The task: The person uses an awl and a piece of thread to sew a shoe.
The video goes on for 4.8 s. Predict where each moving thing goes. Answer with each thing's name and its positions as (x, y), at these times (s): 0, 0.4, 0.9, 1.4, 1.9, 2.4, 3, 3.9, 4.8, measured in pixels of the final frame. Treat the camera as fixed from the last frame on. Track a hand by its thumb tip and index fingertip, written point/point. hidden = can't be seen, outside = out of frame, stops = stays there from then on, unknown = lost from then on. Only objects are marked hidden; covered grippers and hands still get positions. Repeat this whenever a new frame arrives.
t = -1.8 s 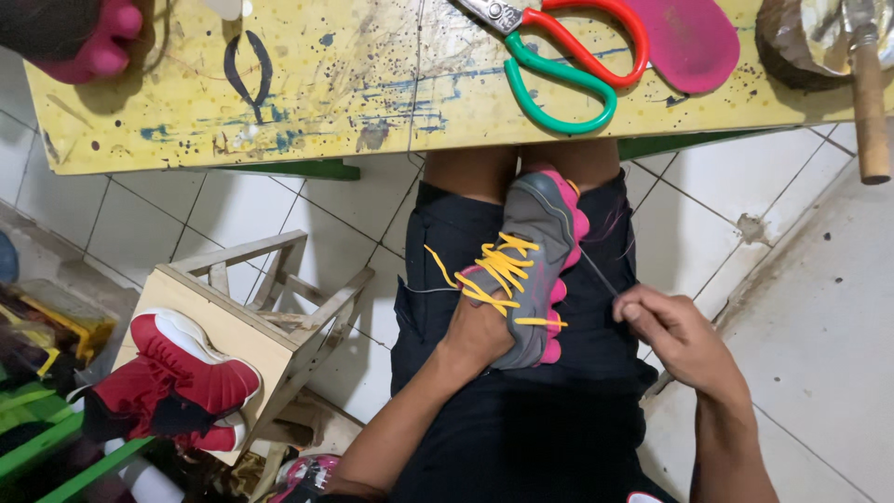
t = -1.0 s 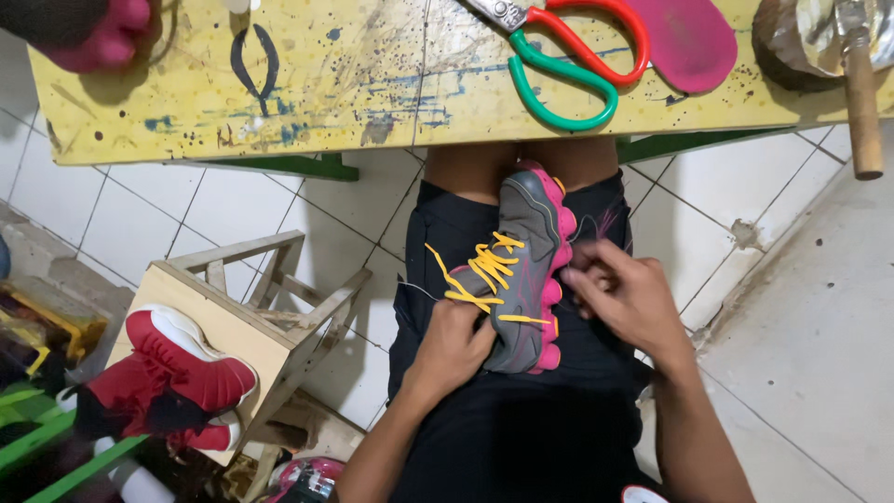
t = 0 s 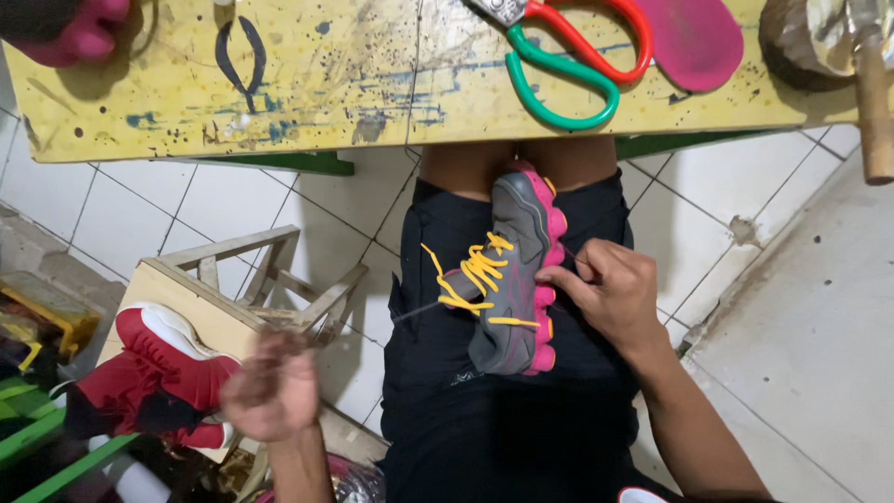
thin pink sewing thread: (570, 256) (564, 245) (570, 248) (572, 245) (569, 242) (566, 236) (604, 229) (606, 226) (621, 209)
left hand: (255, 376)/(264, 370) (451, 375)/(448, 372) (489, 318)/(493, 332) (496, 308)/(501, 308) (505, 306)/(510, 307) (499, 261)/(515, 261) (496, 263)/(509, 254) (497, 261)/(517, 246) (514, 268)/(519, 253)
right hand: (538, 273)/(599, 286) (546, 277)/(554, 242) (545, 262)/(570, 262) (547, 257)/(580, 264) (545, 262)/(580, 260) (555, 255)/(572, 234) (565, 265)/(553, 245) (571, 260)/(550, 244) (568, 251)/(552, 247)

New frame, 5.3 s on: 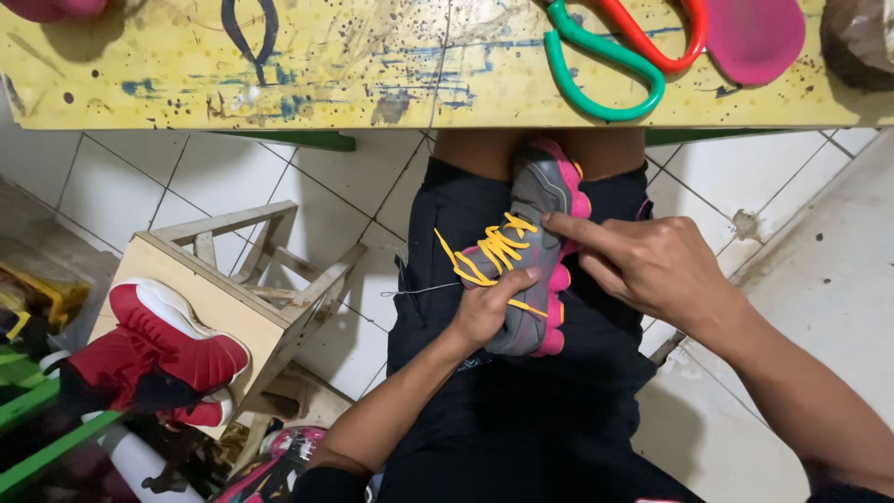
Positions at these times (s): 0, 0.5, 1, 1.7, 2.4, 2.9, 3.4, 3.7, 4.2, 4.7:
grey and pink sneaker with yellow laces: (532, 251) (532, 253) (534, 260) (537, 267) (543, 271) (546, 266) (543, 264) (546, 263) stops
thin pink sewing thread: (641, 210) (645, 208) (644, 214) (649, 215) (654, 217) (654, 216) (654, 215) (654, 217) (665, 220) (633, 239)
left hand: (537, 269)/(537, 261) (535, 265)/(539, 265) (531, 270)/(533, 271) (483, 326)/(480, 325) (512, 388)/(509, 390) (541, 320)/(552, 289) (533, 305)/(542, 285) (545, 299)/(548, 286) (532, 305)/(538, 281) (533, 292)/(544, 258)
right hand: (587, 247)/(545, 222) (579, 247)/(552, 224) (570, 249)/(555, 235) (597, 255)/(596, 248) (602, 256)/(601, 250) (609, 242)/(595, 247) (609, 253)/(604, 259) (606, 245)/(596, 247) (645, 259)/(630, 271) (660, 275)/(643, 246)

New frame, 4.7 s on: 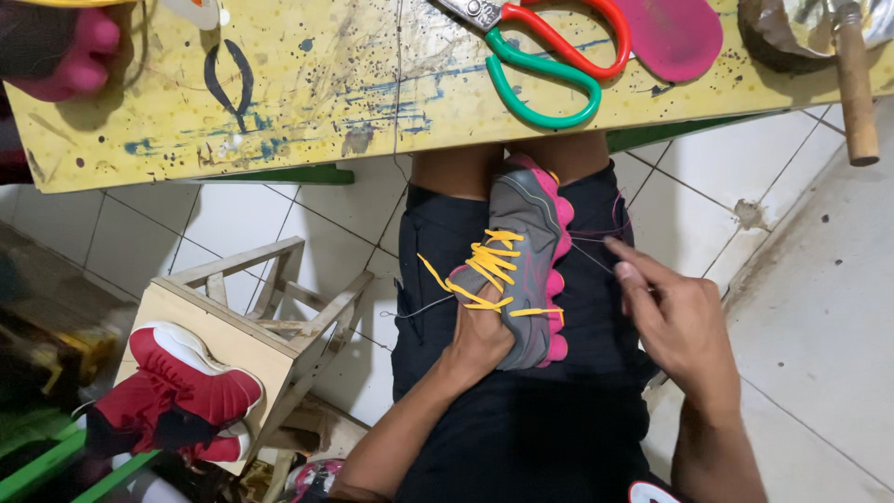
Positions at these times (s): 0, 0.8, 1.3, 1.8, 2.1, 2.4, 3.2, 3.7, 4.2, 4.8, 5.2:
thin pink sewing thread: (596, 238) (585, 233) (597, 257) (570, 252) (562, 263) (559, 255) hidden hidden (583, 227) (588, 204) (586, 197)
left hand: (513, 298)/(518, 263) (534, 292)/(530, 294) (506, 305)/(515, 299) (461, 329)/(474, 320) (386, 358)/(391, 376) (441, 361)/(447, 379) (515, 297)/(521, 292) (506, 305)/(510, 280) (510, 308)/(508, 272) (482, 309)/(489, 289) (486, 310)/(492, 291)
right hand: (625, 268)/(609, 243) (610, 261)/(605, 278) (694, 294)/(715, 325) (536, 272)/(578, 270) (529, 272)/(593, 292) (537, 273)/(540, 263) (536, 260)/(559, 261) (533, 260)/(559, 255) (628, 215)/(646, 197) (545, 277)/(533, 259) (553, 264)/(535, 253)

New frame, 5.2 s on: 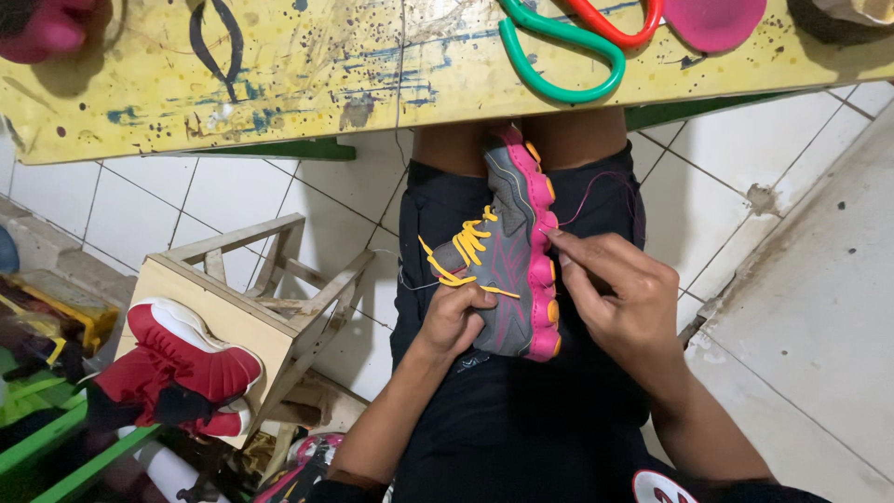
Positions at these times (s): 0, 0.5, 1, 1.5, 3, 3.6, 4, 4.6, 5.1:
thin pink sewing thread: (603, 179) (602, 173) (598, 168) (587, 168) (585, 169) (604, 180) stops
thin metal awl needle: (546, 233) (549, 229) (550, 222) hidden hidden (475, 325) (490, 303) hidden hidden
left hand: (490, 295)/(496, 276) (490, 302)/(496, 288) (516, 298)/(517, 281) (528, 288)/(529, 256) (526, 319)/(527, 279) (455, 339)/(463, 346) (493, 309)/(499, 315) (500, 301)/(521, 265) (522, 282)/(522, 286)
right hand: (564, 251)/(545, 239) (568, 247)/(548, 234) (568, 238)/(550, 225) (566, 227)/(555, 225) (557, 230)/(564, 229) (571, 238)/(583, 230) (567, 236)/(566, 239) (579, 237)/(570, 240) (574, 229)/(572, 227)

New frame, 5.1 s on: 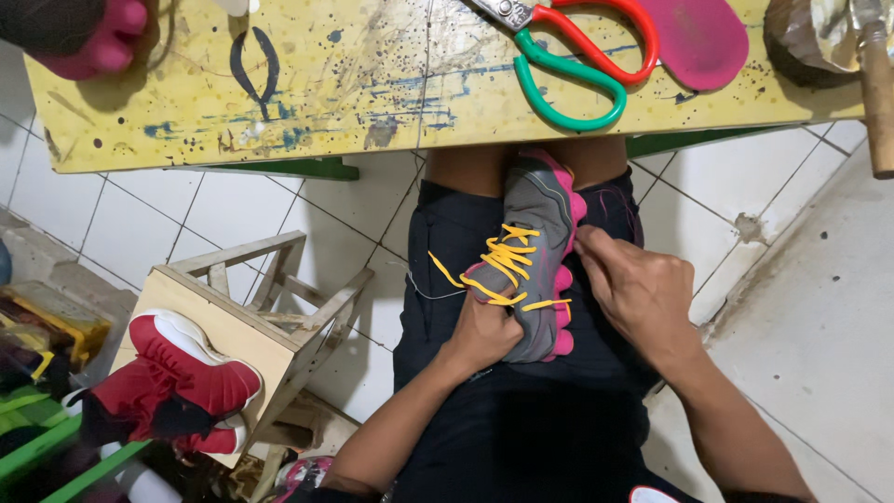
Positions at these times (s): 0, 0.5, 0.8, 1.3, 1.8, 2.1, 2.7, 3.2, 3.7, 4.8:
thin pink sewing thread: (613, 198) (616, 204) (601, 210) (597, 219) (600, 256) (594, 250) (610, 248) (626, 248) (624, 244) (606, 235)
left hand: (533, 294)/(534, 297) (537, 286)/(549, 276) (540, 281)/(539, 258) (551, 283)/(540, 272) (501, 313)/(523, 296) (502, 317)/(514, 300) (404, 351)/(411, 371) (497, 310)/(500, 338) (521, 295)/(532, 286) (486, 285)/(486, 278)
right hand: (582, 245)/(579, 243) (605, 276)/(598, 281) (577, 287)/(588, 298) (610, 267)/(601, 233) (680, 273)/(679, 304) (683, 233)/(708, 210) (555, 263)/(602, 290) (558, 272)/(572, 258) (555, 263)/(567, 266) (667, 225)/(687, 221)

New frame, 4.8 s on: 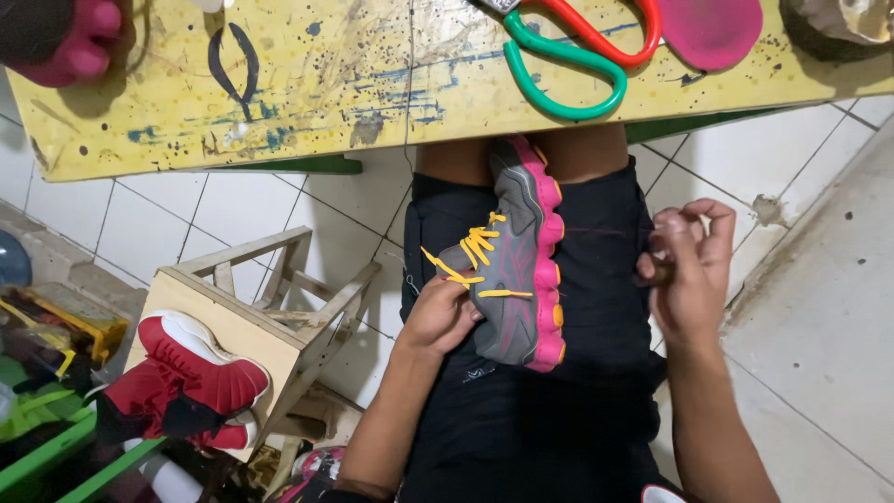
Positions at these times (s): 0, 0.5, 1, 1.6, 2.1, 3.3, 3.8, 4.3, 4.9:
thin metal awl needle: hidden hidden (552, 232) (555, 229) (559, 228) hidden hidden (502, 318) hidden
left hand: (485, 283)/(484, 277) (478, 277)/(485, 274) (482, 277)/(478, 287) (489, 280)/(481, 287) (503, 279)/(499, 296) (508, 274)/(507, 304) (504, 281)/(515, 297) (476, 353)/(476, 358) (521, 304)/(532, 274)
right hand: (672, 219)/(694, 214) (609, 273)/(590, 229) (566, 252)/(553, 235) (573, 245)/(562, 236) (578, 247)/(565, 238) (578, 237)/(582, 245) (565, 242)/(578, 247) (578, 251)/(584, 254) (567, 241)/(580, 252)

